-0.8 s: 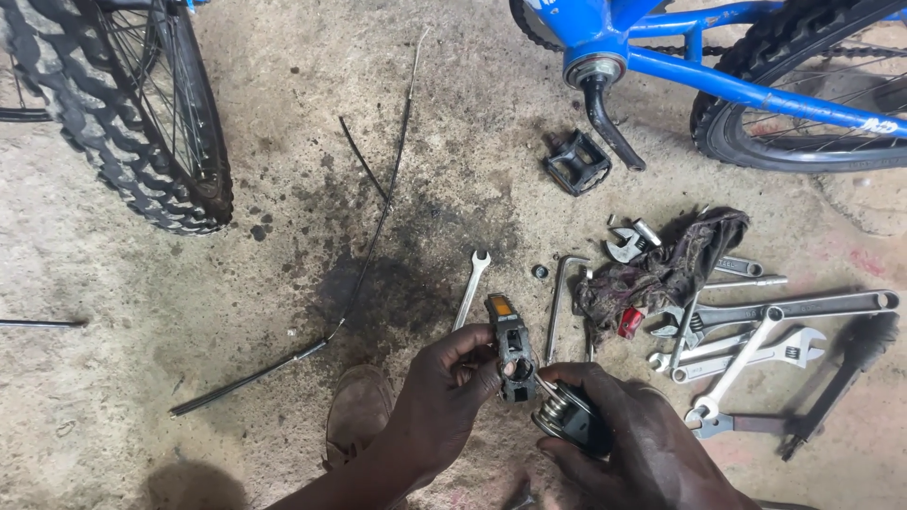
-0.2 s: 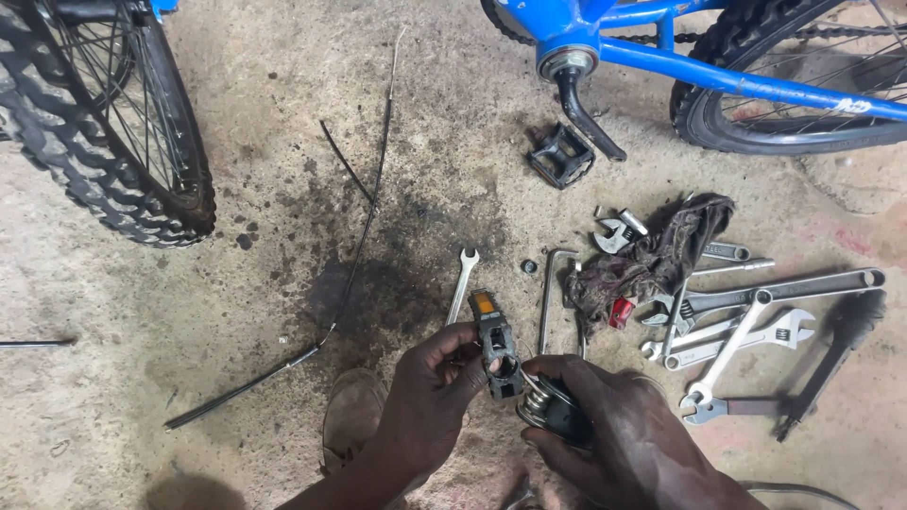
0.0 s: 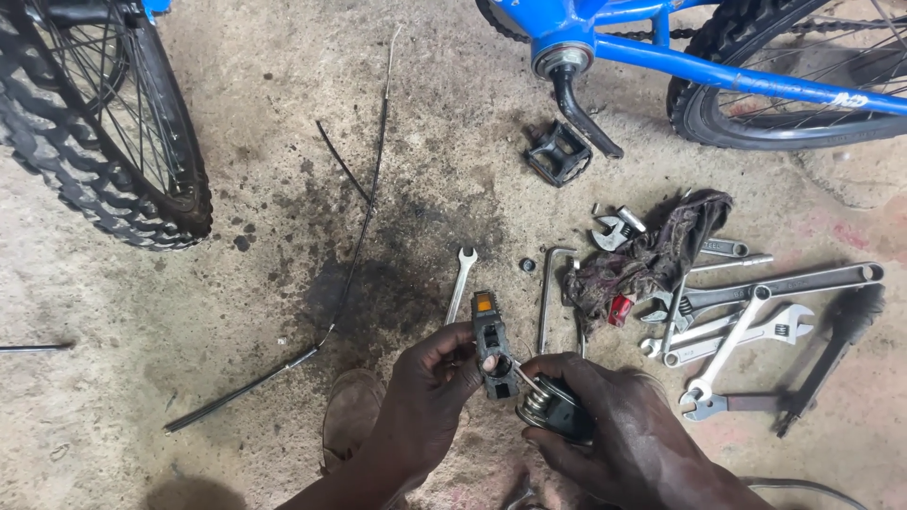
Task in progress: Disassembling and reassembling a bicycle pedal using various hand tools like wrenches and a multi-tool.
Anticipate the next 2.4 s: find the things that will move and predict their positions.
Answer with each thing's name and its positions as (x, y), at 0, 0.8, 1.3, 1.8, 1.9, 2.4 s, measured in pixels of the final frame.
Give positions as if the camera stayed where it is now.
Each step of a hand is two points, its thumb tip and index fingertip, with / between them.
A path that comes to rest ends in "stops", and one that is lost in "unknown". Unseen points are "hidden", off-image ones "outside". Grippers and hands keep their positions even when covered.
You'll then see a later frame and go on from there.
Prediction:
black bicycle pedal with orange reflector: (493, 348) (494, 351) (484, 352) (489, 362) (492, 369) (501, 390)
black folding multi-tool: (553, 408) (553, 408) (568, 411) (653, 324) (653, 325) (648, 334)
left hand: (494, 365)/(506, 344) (494, 366)/(503, 346) (483, 358)/(492, 352) (461, 373)/(476, 348) (466, 372)/(479, 354) (470, 390)/(492, 373)
right hand: (540, 441)/(530, 370) (541, 439)/(529, 370) (549, 438)/(541, 373) (630, 331)/(653, 311) (616, 335)/(622, 309) (560, 363)/(558, 393)

